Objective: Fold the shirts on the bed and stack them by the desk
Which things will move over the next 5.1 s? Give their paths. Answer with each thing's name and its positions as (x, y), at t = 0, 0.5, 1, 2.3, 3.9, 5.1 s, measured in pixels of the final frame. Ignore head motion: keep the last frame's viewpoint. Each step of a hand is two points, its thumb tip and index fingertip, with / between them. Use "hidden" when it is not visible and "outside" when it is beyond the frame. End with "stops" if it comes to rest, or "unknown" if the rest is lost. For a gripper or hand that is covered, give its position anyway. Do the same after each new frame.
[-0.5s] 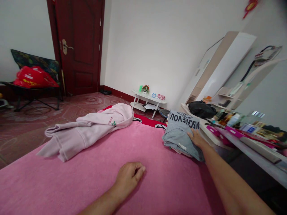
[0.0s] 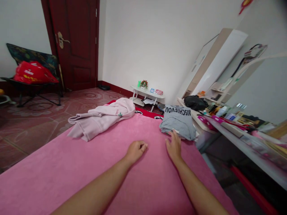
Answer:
light pink sweatshirt: (109, 116) (109, 116) (109, 116) (109, 116) (127, 117) (133, 141)
left hand: (147, 145)/(145, 152) (147, 148)/(145, 153) (147, 146)/(146, 152) (143, 140)/(144, 141) (144, 143)/(145, 140) (129, 119)/(140, 121)
right hand: (168, 139)/(169, 132) (155, 150)/(153, 147) (156, 149)/(153, 147) (154, 152)/(152, 148) (155, 141)/(153, 142) (169, 135)/(151, 128)

